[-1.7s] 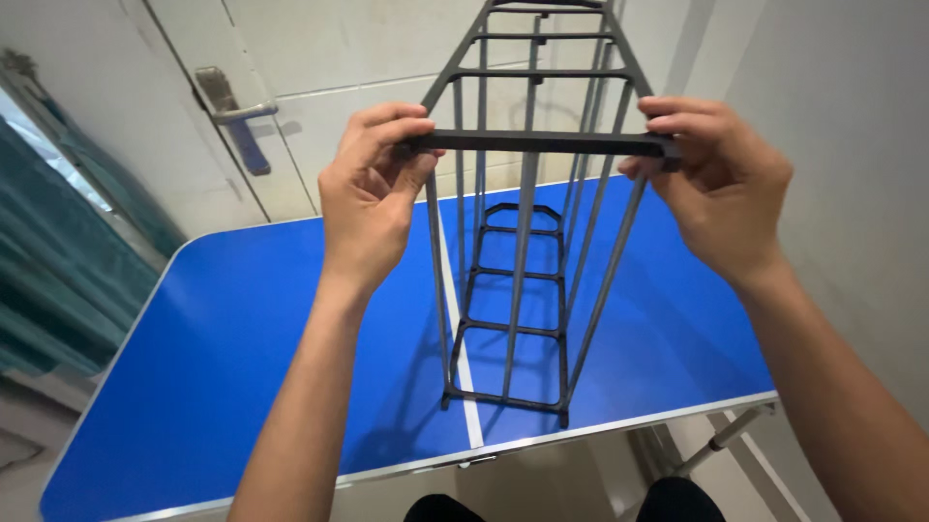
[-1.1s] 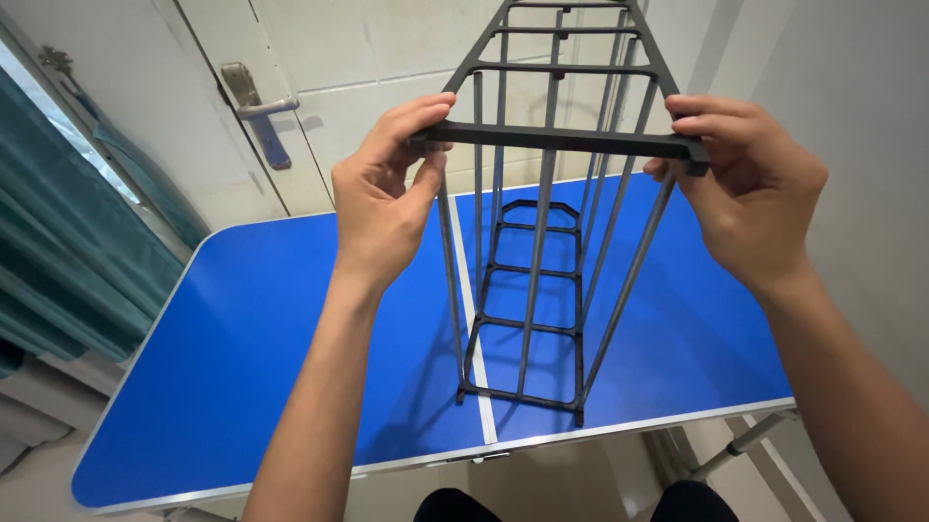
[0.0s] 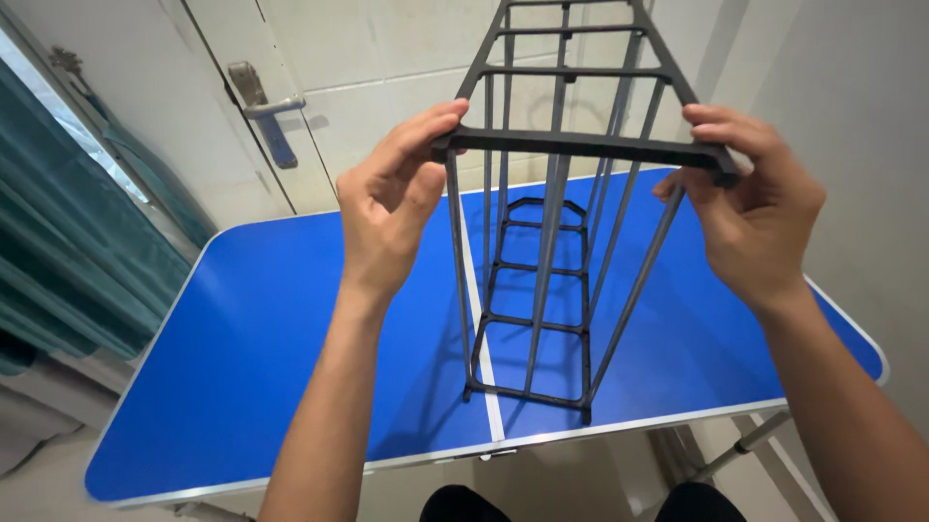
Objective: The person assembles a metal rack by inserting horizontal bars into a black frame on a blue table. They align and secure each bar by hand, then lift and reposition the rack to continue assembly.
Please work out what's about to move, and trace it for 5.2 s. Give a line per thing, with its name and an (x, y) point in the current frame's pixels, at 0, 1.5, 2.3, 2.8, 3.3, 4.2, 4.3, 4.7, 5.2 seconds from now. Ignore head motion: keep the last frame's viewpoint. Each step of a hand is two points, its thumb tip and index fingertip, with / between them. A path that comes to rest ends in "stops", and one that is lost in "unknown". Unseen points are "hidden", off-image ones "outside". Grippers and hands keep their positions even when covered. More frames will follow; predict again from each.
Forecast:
left hand: (441, 161)/(456, 120) (444, 153)/(458, 126) (456, 163)/(460, 122) (472, 173)/(467, 140) (558, 178)/(562, 138) (575, 159)/(571, 144) (580, 165)/(575, 146) (589, 163)/(579, 147) (577, 168)/(573, 146)
right hand: (683, 161)/(695, 137) (690, 140)/(707, 125) (687, 145)/(695, 132) (692, 153)/(701, 133) (684, 153)/(695, 133) (682, 152)/(691, 131) (680, 153)/(691, 130) (683, 150)/(693, 125) (674, 149)/(681, 126)

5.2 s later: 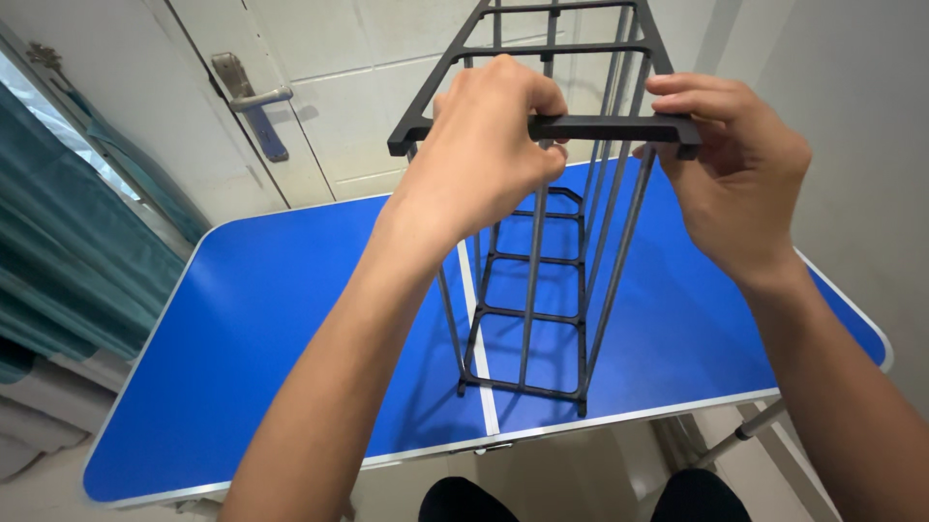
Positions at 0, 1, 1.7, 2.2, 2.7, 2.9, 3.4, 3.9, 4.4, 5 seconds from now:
left hand: (556, 150)/(552, 126) (527, 147)/(542, 107) (567, 143)/(554, 119) (674, 142)/(692, 106) (658, 142)/(688, 100) (658, 126)/(685, 91) (656, 124)/(679, 98) (655, 120)/(677, 84) (654, 130)/(681, 97) (644, 138)/(683, 113)
right hand: (658, 127)/(664, 102) (647, 129)/(654, 105) (659, 124)/(664, 103) (669, 142)/(703, 101) (668, 142)/(695, 101) (669, 147)/(694, 105) (661, 153)/(709, 99) (668, 156)/(699, 90) (657, 157)/(693, 83) (659, 158)/(683, 91)

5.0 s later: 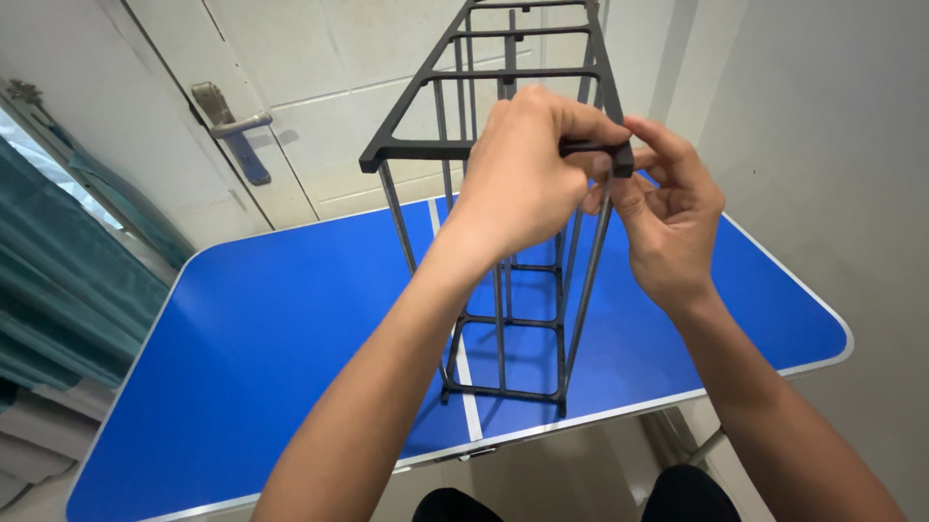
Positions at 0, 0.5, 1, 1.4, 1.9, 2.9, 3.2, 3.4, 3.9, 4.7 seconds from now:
left hand: (596, 162)/(629, 139) (559, 142)/(558, 95) (490, 160)/(484, 146) (575, 184)/(577, 133) (637, 180)/(638, 124) (633, 165)/(628, 125) (617, 173)/(630, 129) (615, 168)/(624, 128) (584, 158)/(613, 124) (595, 155)/(611, 133)
right hand: (613, 179)/(631, 119) (628, 172)/(630, 131) (631, 160)/(632, 141) (615, 168)/(617, 140) (626, 163)/(634, 124) (643, 166)/(633, 166) (627, 171)/(616, 174) (625, 175)/(610, 176) (619, 171)/(607, 170) (613, 171)/(602, 173)

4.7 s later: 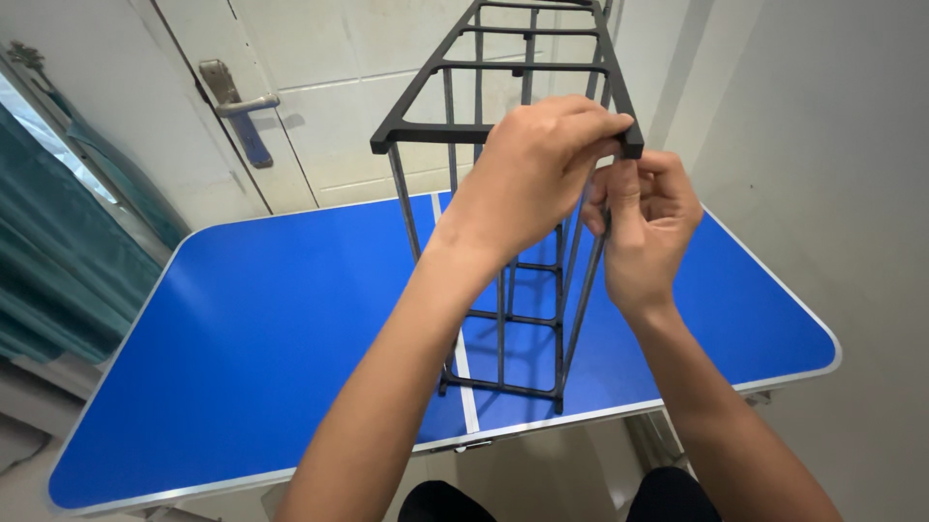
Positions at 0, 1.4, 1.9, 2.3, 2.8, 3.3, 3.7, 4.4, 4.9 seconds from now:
black-framed rack with metal bars: (511, 210) (527, 203) (532, 204) (530, 204) (523, 205) (521, 201) (488, 201) (509, 175) (532, 190)
left hand: (608, 142)/(625, 121) (603, 159)/(621, 129) (557, 175)/(539, 103) (576, 181)/(559, 121) (444, 156)/(416, 128) (400, 161)/(398, 140) (337, 214)/(332, 190) (287, 242)/(284, 227) (369, 280)/(375, 270)
right hand: (624, 160)/(613, 162) (619, 165)/(606, 159) (633, 189)/(639, 116) (643, 179)/(656, 137) (635, 190)/(649, 143) (653, 218)/(674, 157) (555, 320)/(565, 312) (605, 288)/(615, 269) (652, 277)/(676, 251)

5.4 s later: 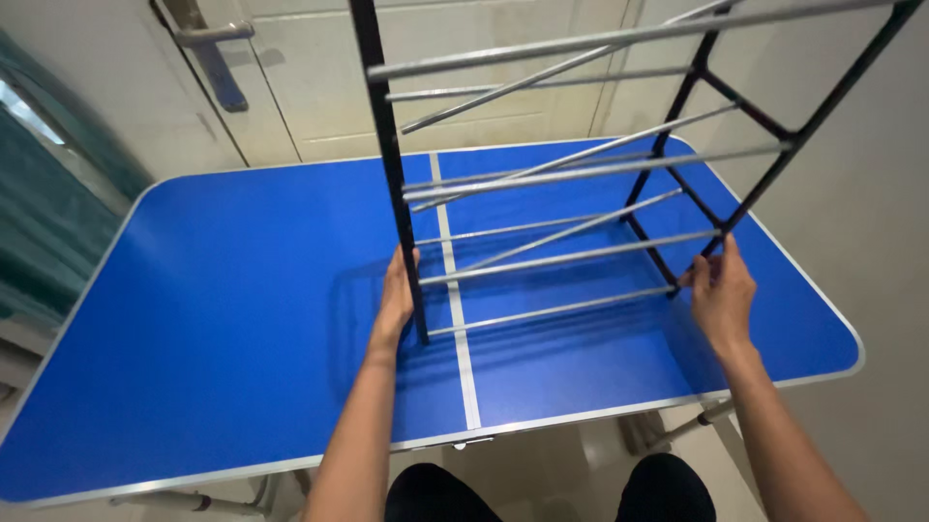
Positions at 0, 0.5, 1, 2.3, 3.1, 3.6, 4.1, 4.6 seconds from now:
black-framed rack with metal bars: (573, 167) (573, 174) (551, 184) (564, 209) (552, 203) (556, 199) (552, 204) (551, 208)
left hand: (413, 251)/(410, 236) (397, 250)/(412, 248) (430, 279)/(420, 264) (419, 269)/(426, 257) (436, 263)/(434, 257) (445, 268)/(426, 244) (434, 258)/(427, 254) (421, 254)/(421, 233)
right hand: (699, 259)/(720, 229) (560, 303)/(562, 289) (480, 282)/(485, 253) (495, 279)/(490, 263) (482, 240)/(481, 228) (481, 252)/(483, 237) (490, 241)/(486, 235) (497, 236)/(485, 228)

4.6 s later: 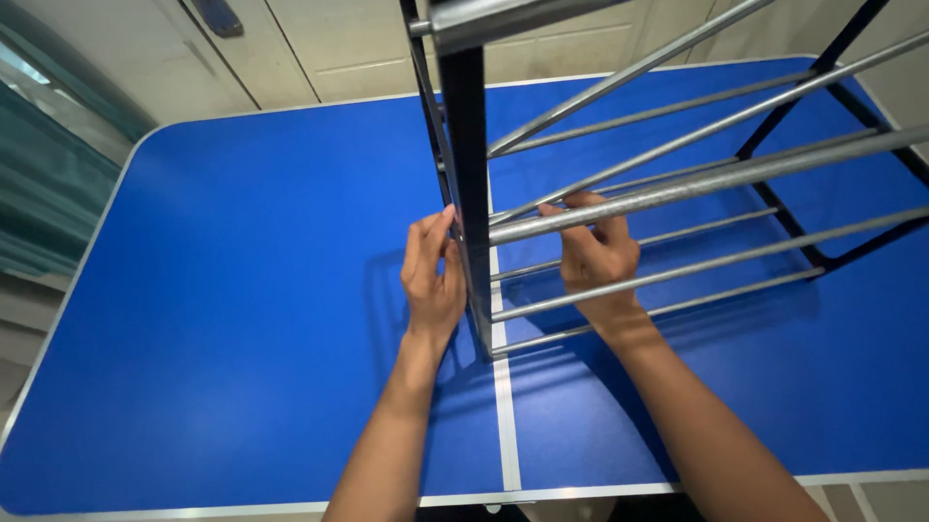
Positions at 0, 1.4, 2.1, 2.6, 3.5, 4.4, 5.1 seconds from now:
black-framed rack with metal bars: (639, 174) (635, 180) (631, 180) (634, 181) (613, 189) (638, 178) (622, 176)
left hand: (450, 236)/(449, 209) (466, 250)/(446, 224) (457, 244)/(449, 221) (462, 242)/(459, 221) (465, 250)/(467, 226) (433, 190)/(440, 167) (436, 193)/(441, 177)
right hand: (555, 213)/(540, 203) (559, 207)/(541, 202) (559, 209)/(541, 201) (556, 215)/(542, 207) (552, 219)/(548, 210) (522, 210)/(515, 188) (505, 165)/(514, 152)

